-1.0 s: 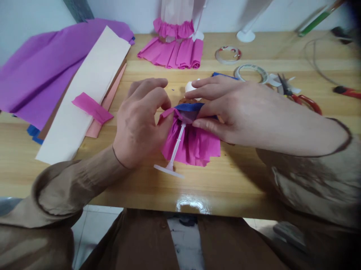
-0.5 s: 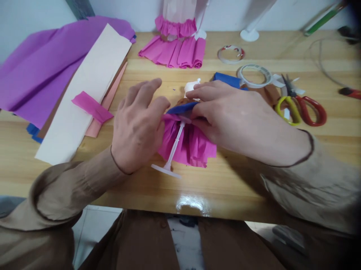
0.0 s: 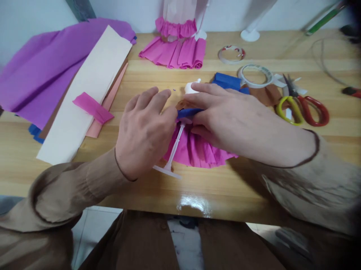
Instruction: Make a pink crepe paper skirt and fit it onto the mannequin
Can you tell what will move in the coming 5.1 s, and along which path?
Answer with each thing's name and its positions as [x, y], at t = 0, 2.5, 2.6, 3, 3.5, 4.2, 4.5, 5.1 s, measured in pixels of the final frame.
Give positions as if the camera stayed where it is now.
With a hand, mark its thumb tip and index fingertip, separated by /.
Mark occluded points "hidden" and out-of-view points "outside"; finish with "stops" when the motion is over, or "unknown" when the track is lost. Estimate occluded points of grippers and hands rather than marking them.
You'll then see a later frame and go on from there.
pink pleated crepe paper skirt: [195, 149] [172, 137] [172, 136] [165, 146] [183, 151] [187, 149] stops
left hand: [171, 118]/[172, 120] [182, 101]/[173, 109] [183, 100]/[173, 107] [178, 110]/[173, 115] [181, 124]/[181, 130] [175, 125]/[174, 135] [174, 126]/[175, 135] [175, 117]/[170, 125]

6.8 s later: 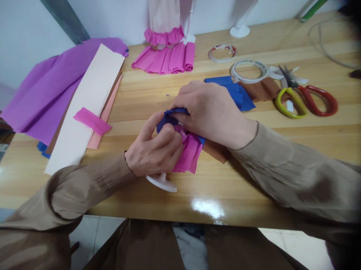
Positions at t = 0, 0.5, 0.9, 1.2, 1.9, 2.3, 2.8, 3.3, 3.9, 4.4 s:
white mini mannequin with brown and blue paper layers: [178, 122] [182, 124] [178, 123] [179, 123] [187, 126] [186, 125] [185, 123] [185, 123] [183, 124] [182, 125]
pink pleated crepe paper skirt: [187, 152] [189, 154] [171, 152] [171, 155] [187, 159] stops
left hand: [175, 138]/[173, 144] [178, 139]/[169, 126] [173, 123]/[166, 119] [169, 126]/[166, 125] [180, 124]/[174, 124] [177, 127]/[173, 124] [178, 125]/[174, 120] [178, 125]/[175, 118] [177, 125]/[174, 114] [169, 125]/[176, 114]
right hand: [173, 112]/[174, 113] [179, 121]/[173, 120] [188, 145]/[180, 152] [177, 142]/[171, 142] [199, 148]/[189, 147] [194, 144]/[185, 145] [194, 140]/[180, 136] [193, 143]/[185, 140] stops

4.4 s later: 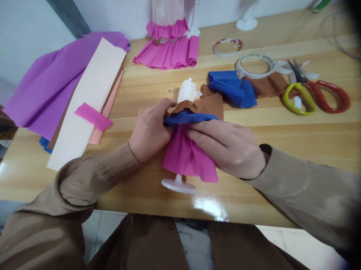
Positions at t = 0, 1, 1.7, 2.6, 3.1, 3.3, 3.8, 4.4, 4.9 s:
white mini mannequin with brown and blue paper layers: [184, 121] [185, 126] [188, 127] [192, 123] [191, 128] [191, 128] [190, 125] [190, 126] [188, 123]
pink pleated crepe paper skirt: [187, 155] [187, 159] [188, 158] [190, 160] [189, 160] [198, 158] [191, 155] [192, 154] [190, 151]
left hand: [171, 120]/[179, 109] [173, 130]/[188, 115] [170, 129]/[178, 117] [174, 131]/[183, 118] [178, 130]/[183, 117] [177, 130]/[185, 119] [174, 130]/[183, 116] [175, 127]/[178, 117] [182, 127]/[183, 122]
right hand: [196, 139]/[186, 136] [192, 149]/[175, 139] [196, 146]/[179, 140] [191, 141]/[180, 138] [195, 141]/[185, 139] [195, 137]/[190, 134] [188, 131]/[192, 138] [189, 130]/[199, 139] [188, 121]/[197, 131]

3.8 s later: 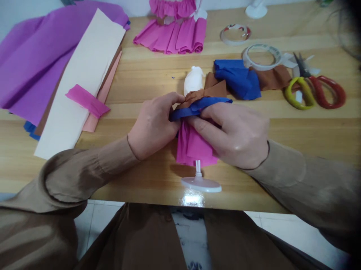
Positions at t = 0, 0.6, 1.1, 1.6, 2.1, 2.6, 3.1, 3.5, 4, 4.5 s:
white mini mannequin with brown and blue paper layers: [195, 113] [194, 114] [193, 111] [192, 110] [192, 108] [192, 108] [191, 106] [189, 105] [189, 105] [193, 103]
pink pleated crepe paper skirt: [195, 145] [195, 143] [193, 140] [193, 140] [195, 140] [195, 142] [193, 140] [192, 139] [189, 143] [185, 142]
left hand: [177, 118]/[187, 104] [178, 116]/[181, 105] [185, 116]/[186, 110] [181, 119]/[187, 111] [182, 111]/[183, 108] [180, 103]/[175, 116] [179, 109]/[178, 110] [178, 105]/[172, 117] [177, 106]/[173, 117] [178, 109]/[173, 122]
right hand: [194, 118]/[196, 127] [195, 117]/[204, 128] [194, 107]/[201, 120] [195, 107]/[197, 122] [206, 134]/[194, 126] [205, 137]/[191, 129] [202, 131]/[191, 124] [197, 124]/[184, 116] [193, 121]/[184, 117] [194, 115]/[188, 120]

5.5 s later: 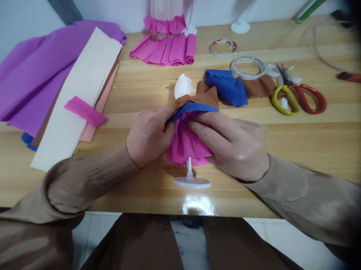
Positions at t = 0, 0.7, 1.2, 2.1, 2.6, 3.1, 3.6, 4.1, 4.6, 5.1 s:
pink pleated crepe paper skirt: [188, 143] [195, 141] [203, 141] [191, 138] [188, 137] [182, 137] [180, 134] [190, 138] [184, 141] [184, 142]
left hand: [172, 121]/[170, 133] [178, 122]/[176, 120] [208, 154]/[211, 108] [178, 123]/[179, 129] [181, 120]/[173, 123] [173, 120]/[165, 117] [182, 111]/[165, 113] [176, 124]/[184, 120] [161, 94]/[174, 108] [162, 119]/[171, 105]
right hand: [198, 132]/[185, 126] [199, 123]/[191, 116] [199, 126]/[200, 121] [195, 115]/[200, 125] [197, 123]/[195, 122] [186, 114]/[169, 95] [184, 106]/[177, 105] [190, 118]/[174, 106] [183, 118]/[172, 114] [181, 122]/[176, 122]

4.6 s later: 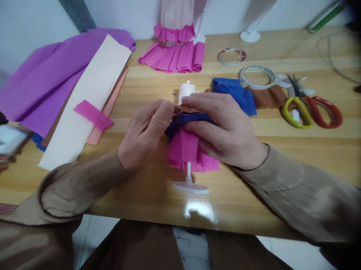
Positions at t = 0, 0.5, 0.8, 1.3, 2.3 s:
left hand: [171, 105]/[183, 118] [169, 126]/[178, 113] [169, 125]/[182, 116] [171, 127]/[177, 121] [175, 123]/[172, 129]
right hand: [191, 128]/[180, 123] [189, 131]/[183, 131] [186, 127]/[179, 126] [184, 125]/[174, 122] [186, 125]/[179, 126]

